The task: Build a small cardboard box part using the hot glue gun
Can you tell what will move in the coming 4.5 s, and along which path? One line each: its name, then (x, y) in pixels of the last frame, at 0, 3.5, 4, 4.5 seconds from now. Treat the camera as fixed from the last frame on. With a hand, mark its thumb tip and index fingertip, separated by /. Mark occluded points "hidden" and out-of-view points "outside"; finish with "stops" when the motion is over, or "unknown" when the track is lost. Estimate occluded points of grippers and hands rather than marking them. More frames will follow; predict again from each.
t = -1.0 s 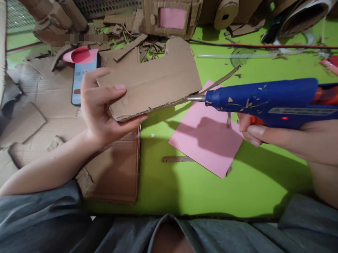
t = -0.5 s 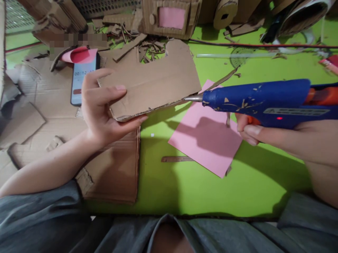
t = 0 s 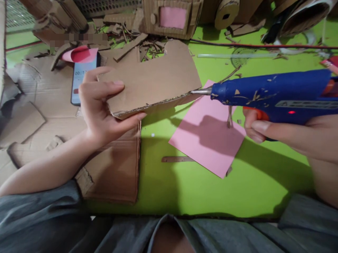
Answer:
blue hot glue gun: hidden (285, 96) (284, 97) (283, 85)
left hand: (140, 122)/(119, 86) (140, 125)/(119, 95) (144, 118)/(121, 91) (142, 124)/(112, 86)

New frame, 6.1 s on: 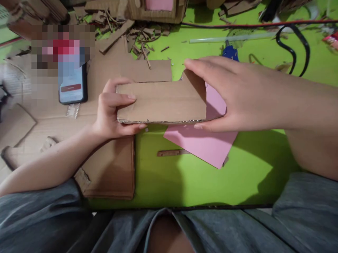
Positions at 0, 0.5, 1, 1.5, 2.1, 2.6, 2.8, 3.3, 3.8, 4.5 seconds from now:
shaped cardboard box part with edge strip: (163, 101) (167, 100) (167, 99) (167, 98) (175, 97) (175, 96) (176, 96) (176, 97) (175, 96) (171, 97)
left hand: (142, 132)/(129, 99) (147, 123)/(142, 93) (152, 119)/(147, 98) (153, 119)/(157, 108) (167, 117)/(168, 105) (164, 112)/(171, 108) (163, 112)/(174, 109) (167, 109)/(171, 107) (161, 112)/(171, 105) (151, 115)/(157, 81)
right hand: (179, 132)/(168, 65) (185, 123)/(172, 68) (185, 121)/(172, 73) (179, 112)/(174, 104) (205, 112)/(208, 111) (206, 110)/(207, 113) (208, 108)/(208, 113) (189, 117)/(183, 78) (181, 115)/(170, 69) (180, 111)/(173, 71)

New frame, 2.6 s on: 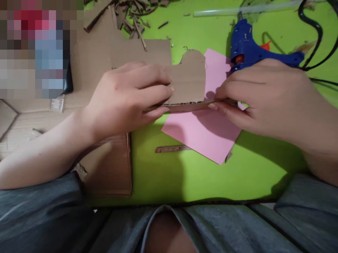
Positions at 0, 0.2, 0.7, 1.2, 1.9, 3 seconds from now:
left hand: (162, 103)/(170, 99) (161, 104)/(173, 100) (165, 100)/(170, 98) (159, 104)/(170, 96) (147, 107)/(154, 66) (167, 104)/(166, 98)
right hand: (211, 101)/(211, 105) (213, 99)/(212, 105) (191, 109)/(185, 61) (182, 107)/(169, 50) (181, 103)/(173, 53) (186, 104)/(173, 78)

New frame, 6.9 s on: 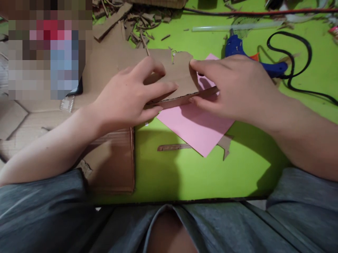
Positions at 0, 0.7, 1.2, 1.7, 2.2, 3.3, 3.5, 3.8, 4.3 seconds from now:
shaped cardboard box part with edge strip: (170, 78) (165, 88) (168, 100) (169, 103) (169, 105) stops
blue hot glue gun: (243, 53) (243, 53) (243, 53) (243, 53) (243, 53) hidden hidden (248, 58) (241, 60)
left hand: (158, 103)/(176, 87) (155, 75)/(158, 65) (156, 106)/(173, 95) (170, 102)/(175, 62) (182, 93)/(181, 69) (173, 106)/(175, 72) (176, 104)/(173, 69) (180, 102)/(172, 68) (171, 100)/(172, 68)
right hand: (187, 95)/(182, 66) (188, 95)/(175, 70) (189, 90)/(175, 52) (184, 88)/(175, 80) (182, 93)/(173, 85) unknown

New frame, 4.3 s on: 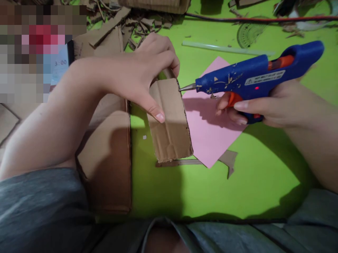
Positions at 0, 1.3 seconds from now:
blue hot glue gun: (252, 80) (258, 89)
left hand: (170, 120)/(173, 76) (170, 110)/(171, 76)
right hand: (221, 112)/(221, 108) (232, 129)/(232, 122)

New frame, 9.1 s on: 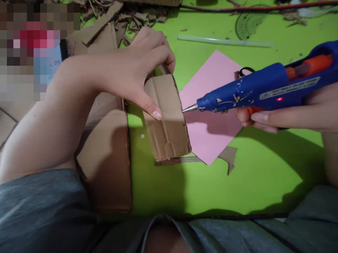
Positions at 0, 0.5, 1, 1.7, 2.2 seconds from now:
shaped cardboard box part with edge strip: (166, 117) (166, 116) (165, 117) (187, 116) (186, 118)
blue hot glue gun: hidden (272, 105) (272, 83) (250, 64) (250, 64)
left hand: (163, 122)/(168, 75) (161, 118)/(168, 73) (164, 122)/(168, 74) (178, 111)/(163, 78) (172, 123)/(156, 85)

